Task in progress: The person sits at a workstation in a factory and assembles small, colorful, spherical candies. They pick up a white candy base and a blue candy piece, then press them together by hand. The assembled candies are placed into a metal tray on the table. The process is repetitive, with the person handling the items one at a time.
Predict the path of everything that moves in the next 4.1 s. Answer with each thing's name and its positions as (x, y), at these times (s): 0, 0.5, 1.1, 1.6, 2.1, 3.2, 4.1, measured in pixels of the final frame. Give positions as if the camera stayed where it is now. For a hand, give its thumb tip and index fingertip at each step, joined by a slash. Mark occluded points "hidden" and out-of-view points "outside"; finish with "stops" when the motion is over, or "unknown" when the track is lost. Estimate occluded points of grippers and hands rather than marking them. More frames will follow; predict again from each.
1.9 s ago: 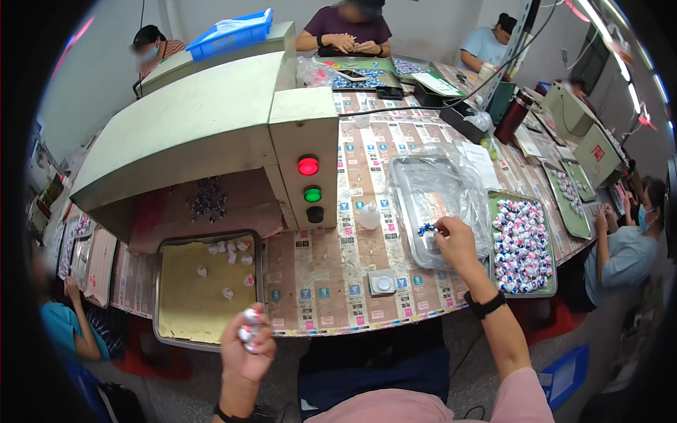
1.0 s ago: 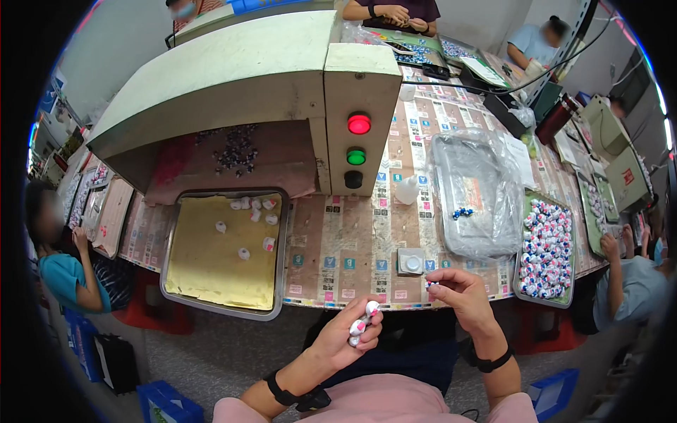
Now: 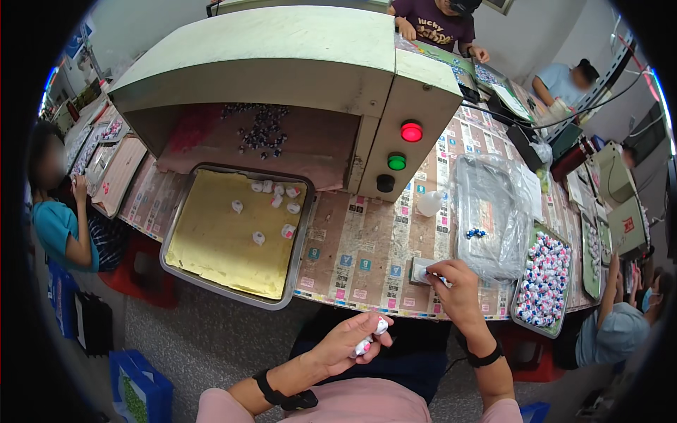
white candy base: (381, 326) (391, 318) (397, 328) (491, 301) (548, 326) hidden hidden
white candy base: (363, 346) (372, 336) (372, 329) (370, 331) (379, 335) (372, 328) (384, 324)
small blue candy piece: (427, 272) (411, 312) (404, 330) (495, 304) (551, 328) hidden hidden
small blue candy piece: hidden hidden hidden hidden hidden (484, 239) (426, 271)
left hand: (374, 316)/(390, 324) (380, 313)/(392, 317) (397, 326)/(400, 323) (368, 319)/(380, 319) (373, 325)/(382, 322) (364, 322)/(374, 318) (375, 323)/(386, 314)
right hand: (432, 276)/(433, 270) (417, 318)/(420, 308) (411, 335)/(411, 324) (497, 314)/(501, 306) (549, 331)/(553, 327) (484, 249)/(486, 237) (432, 276)/(430, 268)

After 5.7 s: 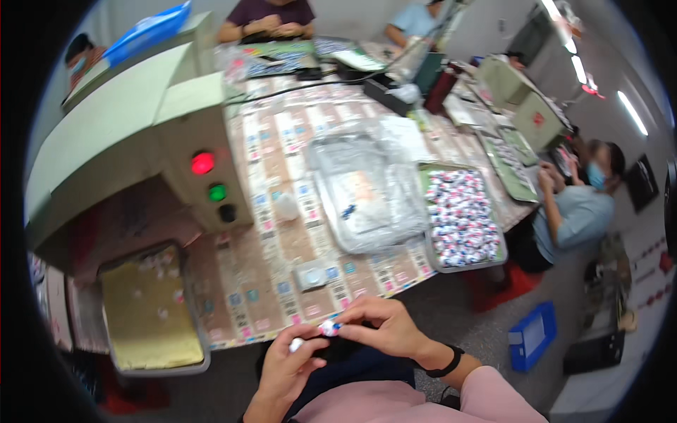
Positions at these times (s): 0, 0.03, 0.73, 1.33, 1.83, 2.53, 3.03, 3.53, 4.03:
white candy base: (328, 328) (345, 313) (498, 252) hidden hidden hidden hidden hidden hidden
white candy base: (295, 345) (295, 343) (302, 347) (293, 351) (296, 340) (300, 340) (303, 335) (312, 334) (312, 336)
small blue candy piece: (336, 328) (353, 312) (502, 252) hidden hidden hidden hidden hidden hidden
small blue candy piece: hidden hidden hidden (355, 208) (351, 268) (323, 272) (320, 281) (320, 333) (320, 338)
left hand: (311, 343)/(310, 330) (307, 343)/(307, 330) (302, 346)/(310, 334) (287, 351)/(294, 339) (283, 340)/(296, 326) (291, 341)/(300, 328) (295, 338)/(301, 323) (307, 338)/(312, 322) (311, 339)/(313, 322)
right hand: (348, 328)/(344, 318) (365, 314)/(362, 304) (502, 250)/(504, 246) (362, 211)/(355, 204) (356, 273)/(352, 263) (329, 275)/(326, 267) (328, 285)/(324, 279) (328, 336)/(321, 327) (331, 340)/(324, 330)

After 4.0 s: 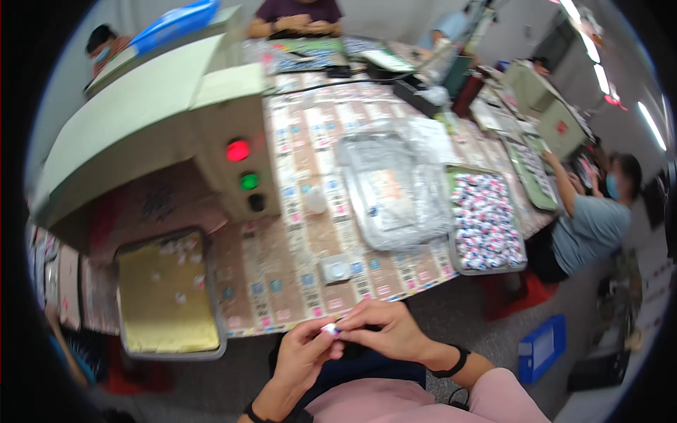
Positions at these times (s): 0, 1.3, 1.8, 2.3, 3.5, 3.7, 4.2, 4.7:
white candy base: hidden (300, 340) (309, 328) (313, 328) (324, 331) (326, 333) (497, 234) hidden
small blue candy piece: (373, 211) (375, 211) (368, 260) (343, 270) (328, 332) (332, 332) (502, 235) hidden
left hand: (329, 333)/(332, 316) (291, 341)/(301, 324) (297, 329)/(310, 314) (303, 328)/(315, 314) (324, 335)/(325, 319) (327, 338)/(327, 323) (224, 338)/(213, 314) (168, 315)/(146, 282)
right hand: (349, 334)/(343, 324) (377, 214)/(374, 208) (377, 261)/(368, 254) (353, 273)/(348, 266) (339, 332)/(332, 323) (340, 335)/(334, 326) (491, 236)/(493, 231) (482, 237)/(481, 233)

